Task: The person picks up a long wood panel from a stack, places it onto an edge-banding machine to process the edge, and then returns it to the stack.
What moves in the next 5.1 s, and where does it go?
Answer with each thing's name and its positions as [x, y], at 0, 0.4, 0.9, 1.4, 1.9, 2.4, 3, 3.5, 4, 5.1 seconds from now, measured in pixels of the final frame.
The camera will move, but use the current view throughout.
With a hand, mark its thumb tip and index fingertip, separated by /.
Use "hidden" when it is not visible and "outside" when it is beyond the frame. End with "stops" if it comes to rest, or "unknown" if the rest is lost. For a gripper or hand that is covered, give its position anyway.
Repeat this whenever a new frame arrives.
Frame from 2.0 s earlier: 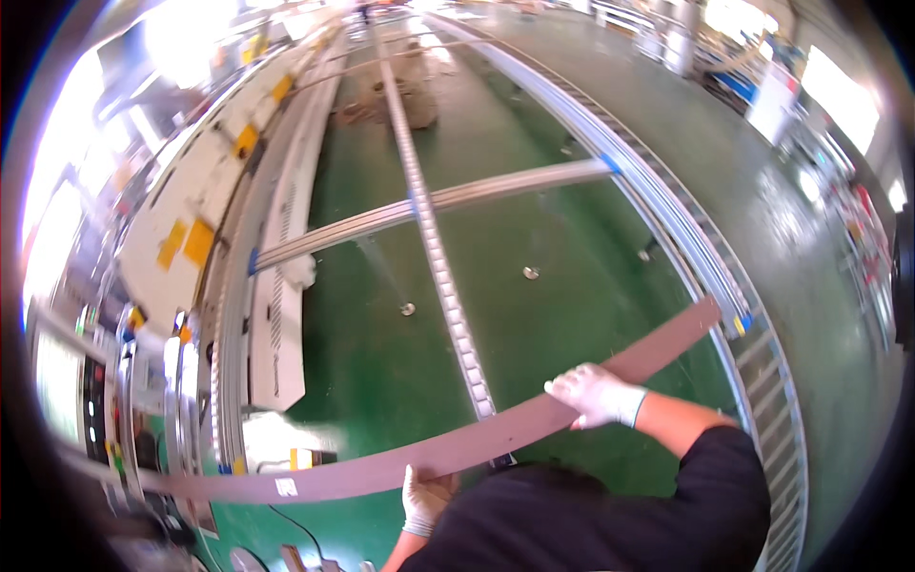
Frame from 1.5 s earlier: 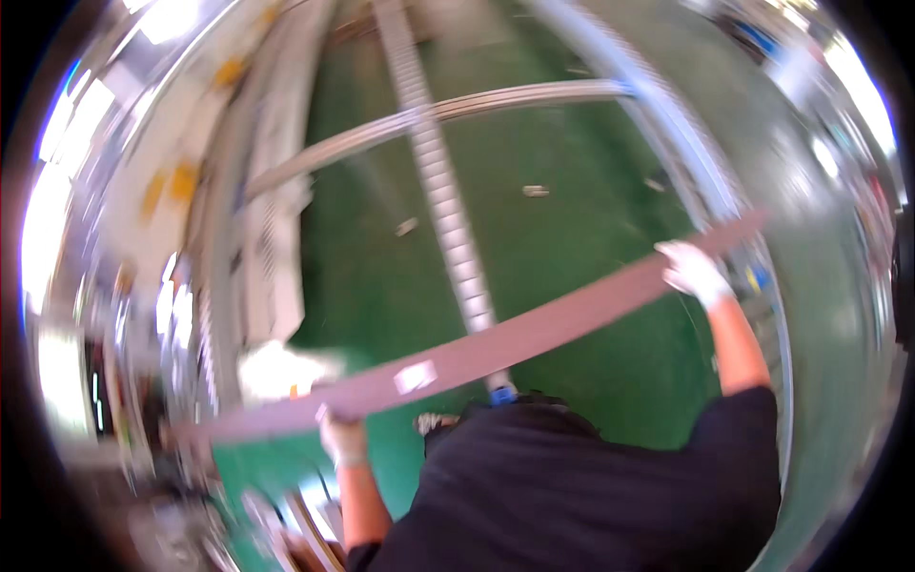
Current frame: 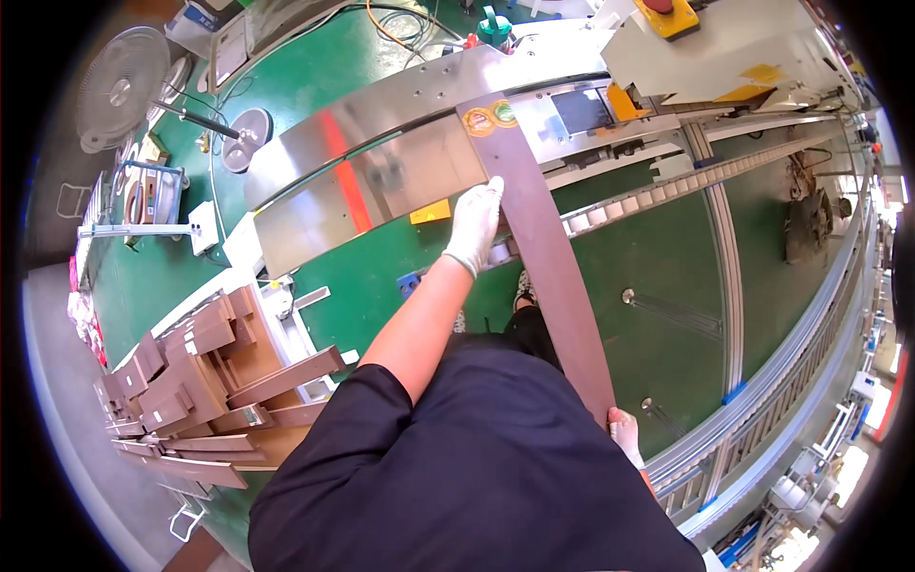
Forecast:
long brown wood panel with round stickers: [578, 336] [606, 308] [646, 289] [710, 266] [742, 295] [810, 272] stops
long brown wood panel with square and green stickers: hidden hidden hidden hidden hidden hidden [199, 489] [199, 489] [194, 501] [231, 524]
left hand: [497, 181]/[502, 197] [530, 184]/[531, 198] [578, 161]/[582, 188] [635, 147]/[633, 161] [672, 136]/[661, 148] [618, 213]/[604, 204] [358, 402]/[327, 400] [274, 477]/[283, 473] [246, 462]/[251, 455] [260, 481]/[257, 457]
right hand: [608, 409]/[606, 422] [632, 407]/[630, 426] [658, 394]/[654, 413] [706, 357]/[699, 375] [738, 317]/[733, 324] [636, 201]/[646, 178] [578, 198]/[582, 193] [453, 256]/[459, 225] [423, 331]/[426, 317] [449, 398]/[480, 387]

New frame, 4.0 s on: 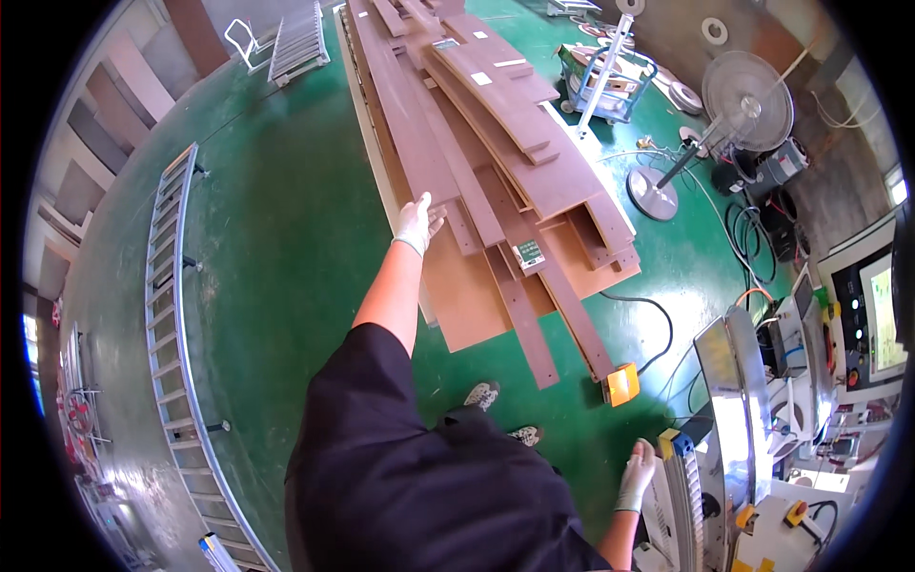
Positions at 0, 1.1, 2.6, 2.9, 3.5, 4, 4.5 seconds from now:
long brown wood panel with square and green stickers: [389, 89] [437, 184] [567, 570] [587, 552] outside outside outside
left hand: [426, 193]/[427, 199] [428, 224]/[452, 223] [549, 538]/[549, 540] [552, 544]/[547, 547] [540, 552]/[527, 556] [611, 504]/[600, 510] [506, 571]/[493, 557]
right hand: [638, 444]/[639, 441] [606, 481]/[604, 498] outside outside outside outside outside

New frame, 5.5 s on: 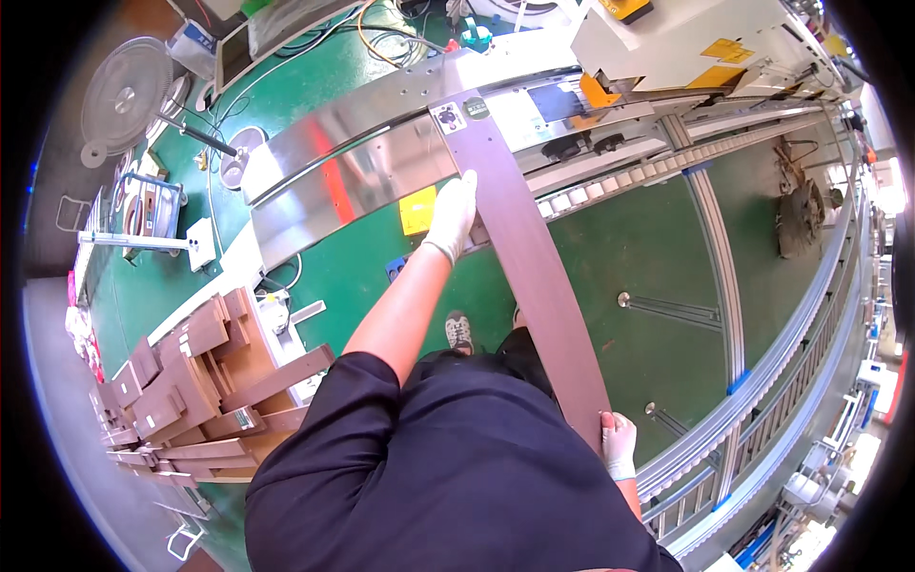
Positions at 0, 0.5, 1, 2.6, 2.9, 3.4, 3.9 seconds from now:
long brown wood panel with square and green stickers: [563, 343] [589, 281] [631, 263] [776, 172] stops
left hand: [467, 174]/[474, 186] [506, 178]/[512, 197] [548, 156]/[555, 177] [533, 215]/[519, 204] [350, 166]/[367, 164] [243, 53]/[246, 54] [273, 200]/[254, 195]
right hand: [603, 412]/[605, 425] [630, 412]/[624, 435] [654, 396]/[650, 417] [571, 194]/[573, 190] [546, 191]/[555, 199] [527, 195]/[537, 208] [471, 176]/[472, 176]

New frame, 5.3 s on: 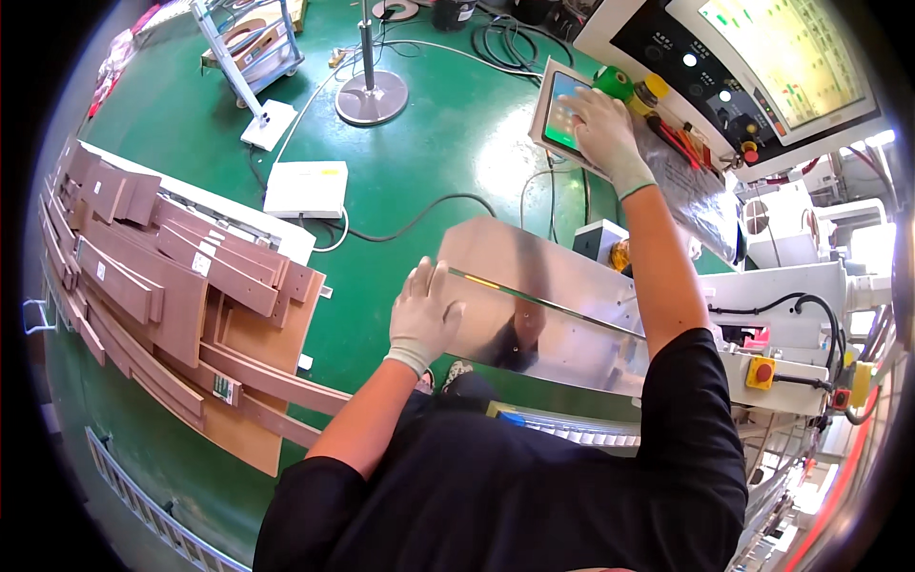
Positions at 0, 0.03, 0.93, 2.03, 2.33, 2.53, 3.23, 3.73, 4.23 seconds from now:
right hand: [578, 116]/[564, 103] [581, 115]/[568, 103] [602, 101]/[584, 84] [608, 106]/[595, 101] [597, 135]/[582, 130] [602, 136]/[589, 125] [596, 149]/[585, 140] [597, 142]/[590, 132] [596, 134]/[589, 121]

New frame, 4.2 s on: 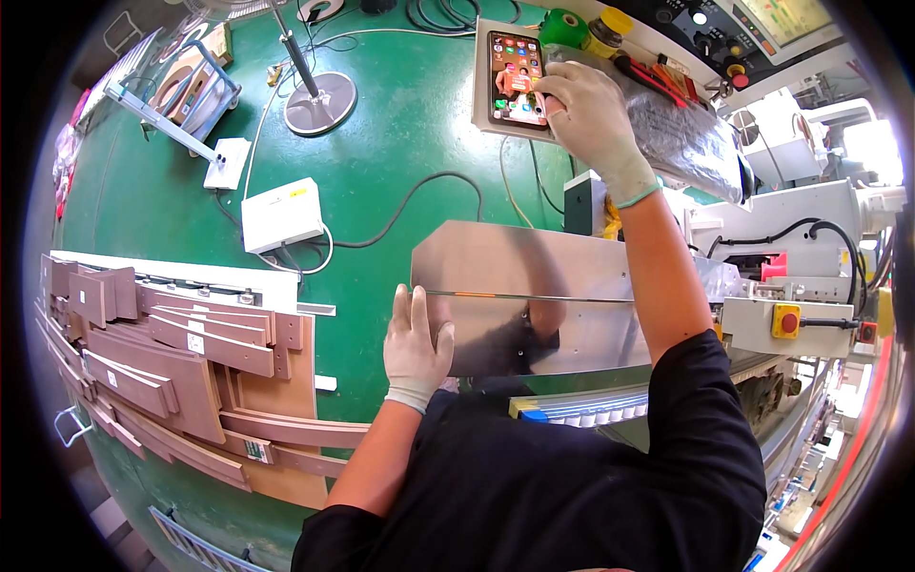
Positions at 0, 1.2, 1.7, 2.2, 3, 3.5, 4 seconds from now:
right hand: [553, 96]/[541, 83] [560, 75]/[542, 67] [553, 78]/[537, 71] [558, 81]/[543, 73] [554, 95]/[536, 82] [579, 126]/[564, 104] [464, 322]/[451, 310]

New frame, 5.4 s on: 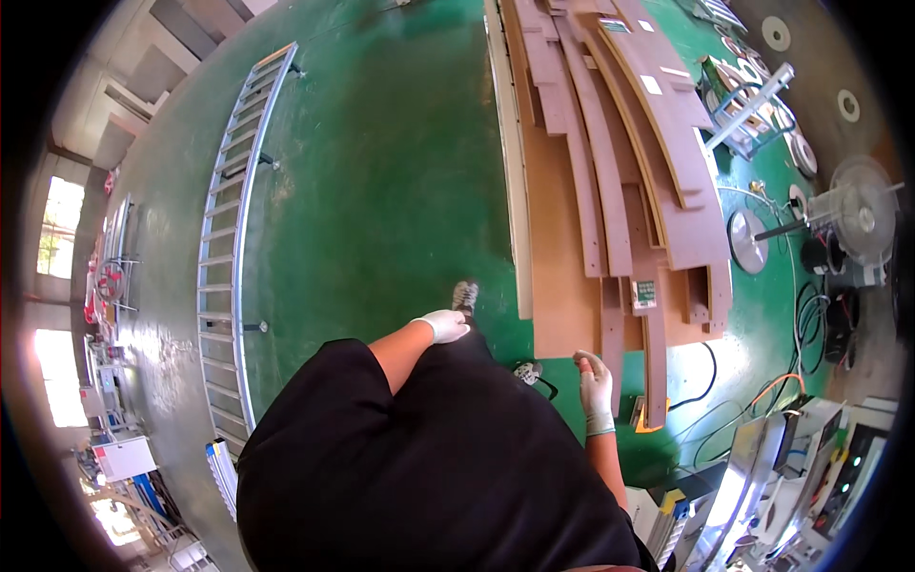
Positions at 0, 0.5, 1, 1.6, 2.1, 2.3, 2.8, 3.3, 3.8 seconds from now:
bunch of narrow brown wood panels: [538, 50] [538, 50] [538, 50] outside [528, 4] [526, 7] [520, 4] outside outside
left hand: [467, 329]/[461, 326] [382, 233]/[381, 235] [401, 152]/[402, 154] [506, 29]/[506, 43] [519, 11]/[531, 23] [516, 7]/[531, 23] [514, 16]/[519, 45] [439, 38]/[434, 46] [420, 22]/[419, 29]
right hand: [583, 359]/[578, 354] [545, 225]/[548, 220] [535, 151]/[546, 160] [523, 143]/[540, 160] [526, 142]/[539, 155] [528, 143]/[539, 154] [528, 171]/[541, 174] [526, 160]/[532, 169] [521, 119]/[541, 129]

